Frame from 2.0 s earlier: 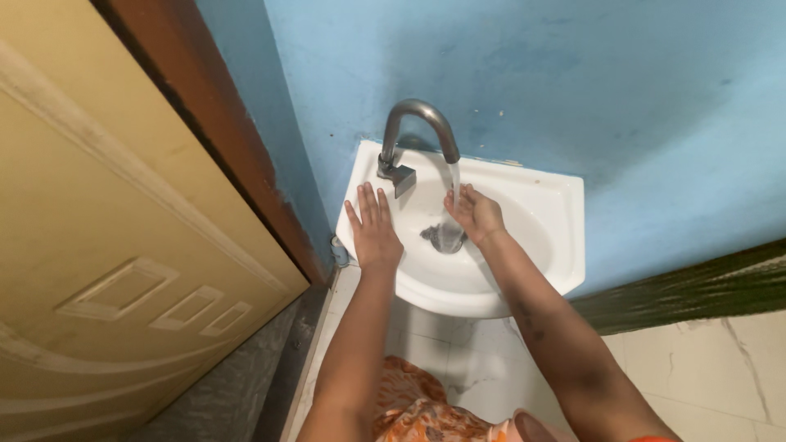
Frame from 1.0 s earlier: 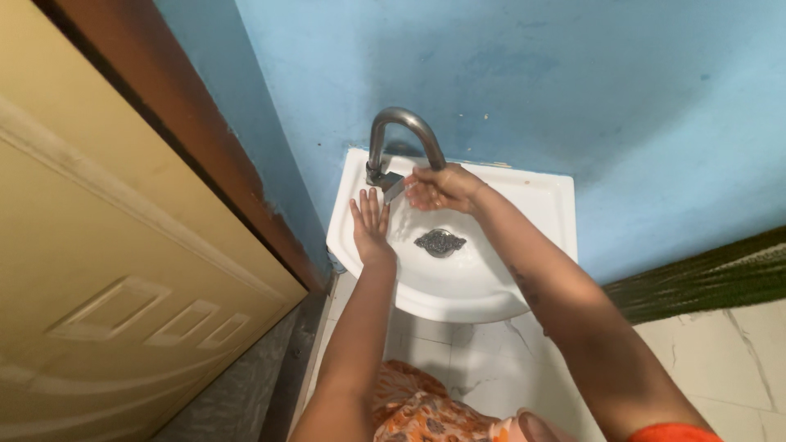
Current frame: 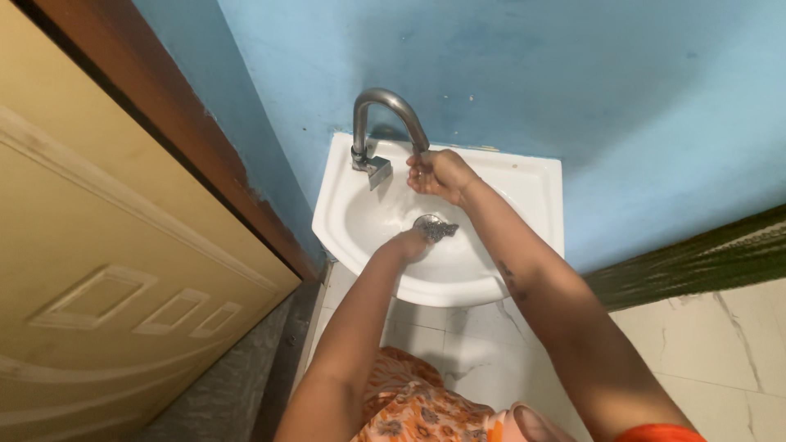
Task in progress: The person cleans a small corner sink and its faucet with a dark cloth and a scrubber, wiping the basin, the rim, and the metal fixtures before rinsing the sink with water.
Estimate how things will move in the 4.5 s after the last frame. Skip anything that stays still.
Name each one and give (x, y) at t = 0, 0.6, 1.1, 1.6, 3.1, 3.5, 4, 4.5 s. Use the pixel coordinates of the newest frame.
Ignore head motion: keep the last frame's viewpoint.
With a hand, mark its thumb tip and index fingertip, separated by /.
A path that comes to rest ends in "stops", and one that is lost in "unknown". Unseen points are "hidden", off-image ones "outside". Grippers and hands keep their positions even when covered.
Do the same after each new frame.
dark steel wool scrubber: (438, 230) (438, 230) (438, 230) (438, 230) (429, 247) (400, 188) (405, 177) (484, 230)
metal faucet handle: (378, 171) (378, 171) (378, 171) (378, 171) (378, 171) (380, 166) (382, 157) (390, 154)
left hand: (425, 246)/(416, 236) (431, 183)/(441, 186) (484, 154)/(500, 165) (436, 153)/(447, 167) (365, 218)/(368, 188) stops
right hand: (417, 153)/(407, 166) (460, 184)/(448, 193) (533, 203)/(524, 198) (527, 210)/(515, 207) (422, 253)/(416, 235) (386, 194)/(393, 155) (383, 175)/(399, 174) (451, 262)/(464, 238)

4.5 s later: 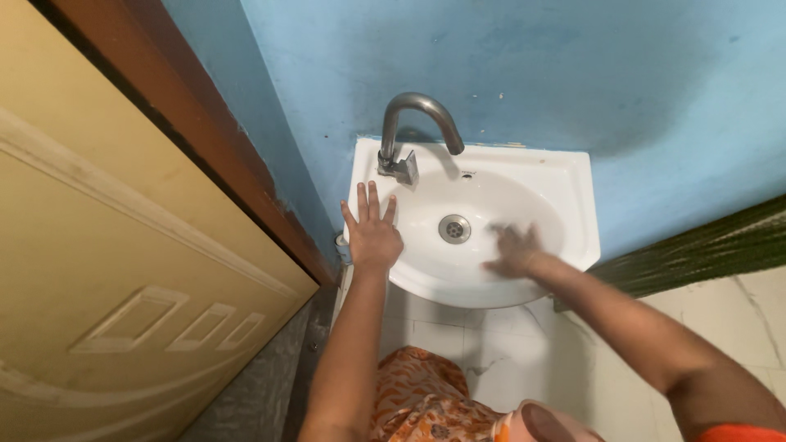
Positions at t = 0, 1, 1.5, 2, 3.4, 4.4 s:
dark steel wool scrubber: (504, 232) (474, 230) (476, 270) (466, 261) (585, 178) (579, 234)
left hand: (392, 228)/(391, 196) (405, 214)/(396, 189) (406, 214)/(397, 187) (418, 221)/(409, 212) (555, 218)/(556, 186) (557, 270)/(532, 257)
right hand: (476, 268)/(485, 242) (452, 253)/(462, 227) (471, 276)/(471, 263) (466, 274)/(465, 261) (560, 212)/(574, 178) (566, 253)/(558, 236)

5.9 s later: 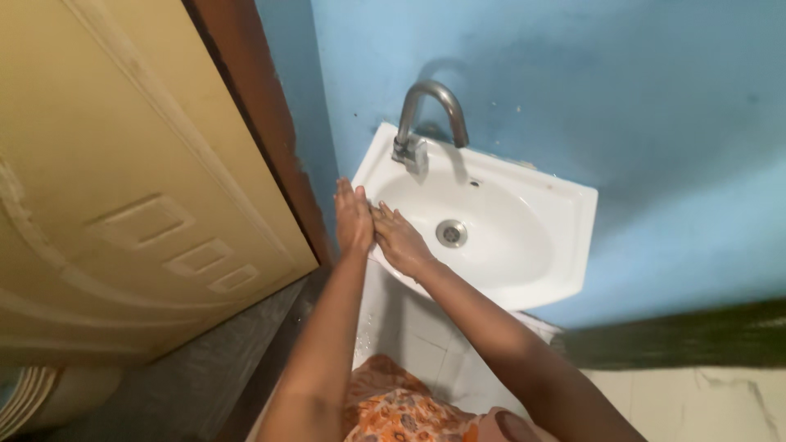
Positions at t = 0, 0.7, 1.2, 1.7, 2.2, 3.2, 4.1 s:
dark steel wool scrubber: (376, 207) (374, 145) (371, 139) (369, 133) (364, 128) (507, 256) (417, 212)
left hand: (360, 189)/(345, 178) (364, 199)/(341, 181) (369, 197)/(345, 177) (372, 191)/(358, 182) (371, 188)/(356, 180) (385, 193)/(369, 161) (397, 231)/(387, 228)
right hand: (377, 233)/(365, 215) (375, 161)/(375, 142) (362, 180)/(370, 177) (358, 151)/(362, 148) (363, 144)/(360, 131) (488, 268)/(498, 262) (427, 240)/(416, 212)

